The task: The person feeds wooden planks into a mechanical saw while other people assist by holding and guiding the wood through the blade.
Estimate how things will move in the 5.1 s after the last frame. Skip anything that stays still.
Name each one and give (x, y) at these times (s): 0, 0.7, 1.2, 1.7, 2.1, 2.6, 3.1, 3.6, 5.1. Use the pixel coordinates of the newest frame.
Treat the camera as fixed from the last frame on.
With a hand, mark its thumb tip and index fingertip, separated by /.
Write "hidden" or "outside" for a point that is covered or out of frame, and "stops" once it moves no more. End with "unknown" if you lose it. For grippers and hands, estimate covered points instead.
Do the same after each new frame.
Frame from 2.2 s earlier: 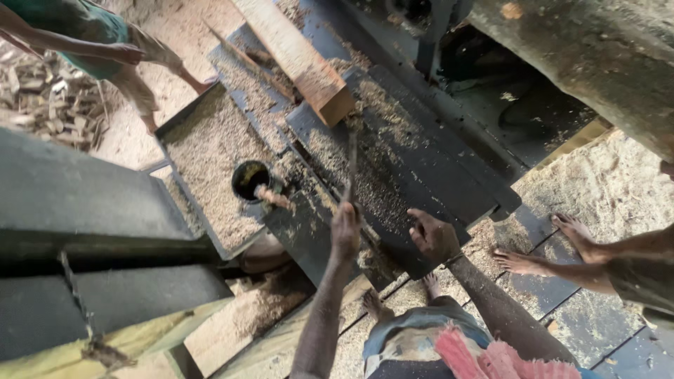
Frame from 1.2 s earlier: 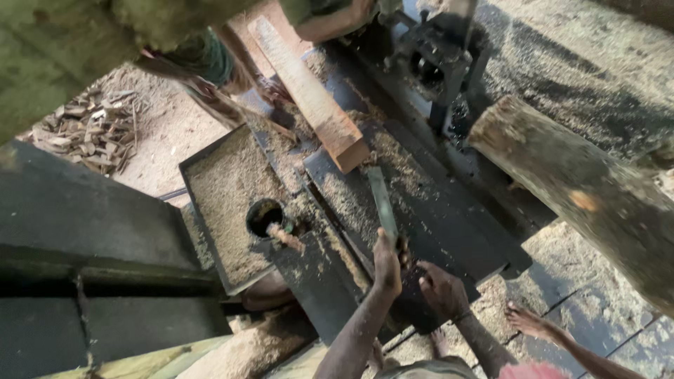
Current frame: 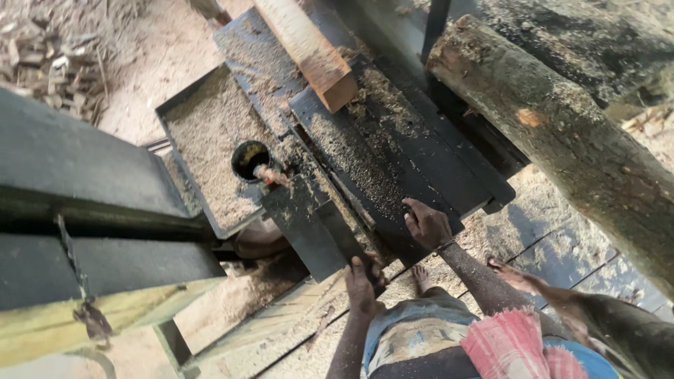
flat metal blade with handle: (343, 240) (280, 289) (261, 252) (270, 229) hidden hidden hidden hidden (276, 290)
left hand: (355, 259)/(374, 258) (289, 292)/(305, 283) (269, 250)/(283, 250) (281, 229)/(280, 229) (274, 220)/(281, 218) (274, 219)/(278, 214) (279, 218)/(282, 216) (280, 232)/(276, 225) (289, 305)/(304, 316)
right hand: (407, 214)/(406, 199) (406, 200)/(405, 185) (402, 199)/(403, 184) (404, 216)/(407, 198) (405, 227)/(408, 212) (405, 226)/(408, 210) (405, 225)/(406, 209) (407, 228)/(408, 211) (415, 227)/(412, 211)

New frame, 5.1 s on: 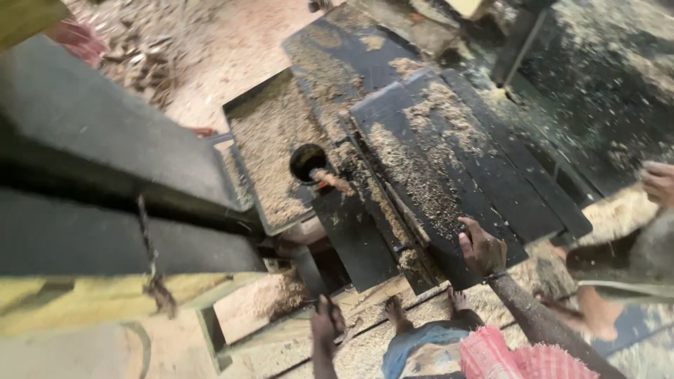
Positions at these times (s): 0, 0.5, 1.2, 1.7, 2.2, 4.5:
flat metal blade with handle: (312, 279) (128, 96) (151, 98) (362, 185) (390, 200) outside
left hand: (323, 295)/(337, 308) (144, 97)/(180, 110) (101, 75)/(136, 87) (379, 209)/(390, 219) (395, 227)/(411, 221) outside
right hand: (463, 234)/(461, 217) (465, 234)/(464, 215) (462, 232)/(461, 216) (459, 234)/(458, 217) (461, 235)/(456, 219) (640, 144)/(565, 174)

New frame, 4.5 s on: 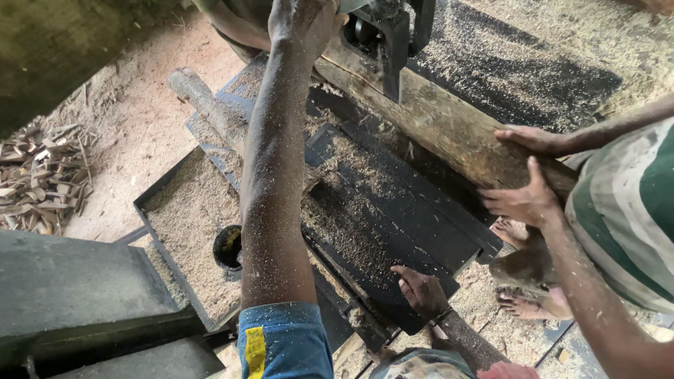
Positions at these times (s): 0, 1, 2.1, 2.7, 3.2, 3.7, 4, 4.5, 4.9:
flat metal blade with handle: (353, 5) hidden hidden hidden (292, 51) (23, 201) (8, 218) outside outside
left hand: (342, 20)/(323, 7) (349, 19)/(329, 3) (341, 26)/(321, 14) (325, 34)/(306, 28) (289, 68)/(293, 72) outside/(38, 191) outside outside outside
right hand: (538, 158)/(487, 193) (401, 283)/(395, 268) (400, 280)/(392, 266) (400, 281)/(393, 267) (401, 275)/(392, 263) (407, 272)/(399, 260) (408, 275)/(398, 262) (405, 266)/(396, 254) (404, 267)/(394, 255)

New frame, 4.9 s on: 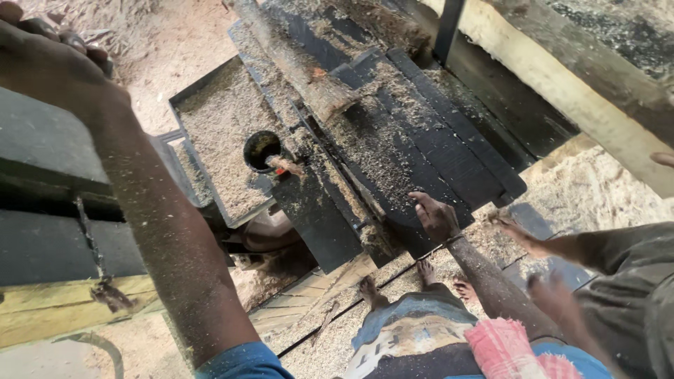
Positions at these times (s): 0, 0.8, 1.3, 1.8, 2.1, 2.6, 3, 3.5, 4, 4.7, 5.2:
flat metal blade with handle: (61, 38) (176, 224) (258, 238) (279, 209) hidden hidden hidden hidden hidden hidden hidden
left hand: outside/(27, 27) (212, 228)/(231, 210) (266, 236)/(279, 233) (283, 203)/(287, 205) (279, 197)/(289, 197) (290, 198)/(287, 188) (287, 197)/(289, 191) (287, 197)/(290, 193) (283, 199)/(289, 192) stops
right hand: (419, 204)/(412, 192) (415, 195)/(409, 184) (415, 187)/(409, 174) (414, 202)/(410, 187) (414, 206)/(411, 193) (416, 210)/(414, 196) stops

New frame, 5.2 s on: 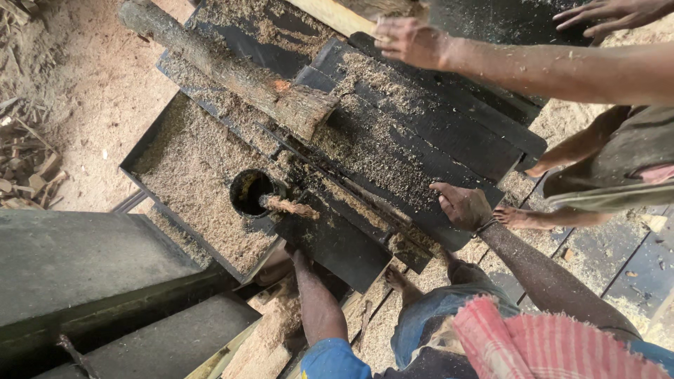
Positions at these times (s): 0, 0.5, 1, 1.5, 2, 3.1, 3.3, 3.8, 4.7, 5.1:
flat metal blade with handle: hidden hidden (284, 254) (294, 270) (336, 287) (394, 255) (386, 260) (393, 251) (382, 320) (382, 252)
long dark board with rounded corners: (450, 93) (450, 93) (450, 93) (450, 93) (464, 85) (474, 90) (496, 105) (497, 99) (432, 114) (432, 114)
left hand: (289, 225)/(295, 214) (291, 224)/(293, 214) (296, 243)/(298, 245) (305, 276)/(317, 278) (353, 302)/(367, 306) (410, 275)/(421, 284) (405, 279)/(418, 286) (408, 272)/(420, 279) (392, 299)/(405, 301) (398, 271)/(410, 276)
right hand: (442, 196)/(433, 185) (440, 195)/(433, 184) (440, 196)/(432, 184) (490, 165)/(489, 150) (534, 137)/(535, 138) (546, 133)/(537, 141) (558, 155)/(565, 154) (550, 158)/(542, 114) (381, 60)/(384, 49) (479, 104)/(473, 104)

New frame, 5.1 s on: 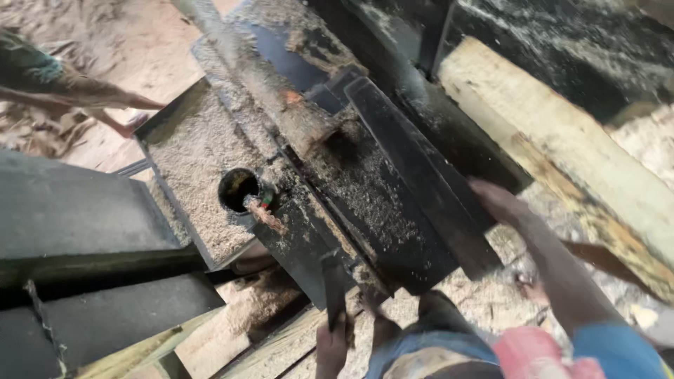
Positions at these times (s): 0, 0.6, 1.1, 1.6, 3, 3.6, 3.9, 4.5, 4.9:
flat metal blade with handle: (335, 293) (346, 298) (331, 316) (336, 323) (382, 233) stops
long dark board with rounded corners: (423, 177) (415, 185) (423, 166) (422, 179) (422, 189) (422, 189) (422, 189) (422, 189) (427, 194)
left hand: (342, 317)/(353, 325) (350, 321)/(359, 331) (338, 339)/(350, 347) (342, 347)/(353, 355) (396, 252)/(407, 257) stops
right hand: (479, 185)/(476, 180) (435, 251)/(451, 215) (408, 185)/(418, 150) (425, 220)/(427, 188) (433, 254)/(444, 226) (431, 255)/(446, 225) (431, 255)/(446, 226) (433, 255)/(446, 224) (422, 171)/(435, 144)

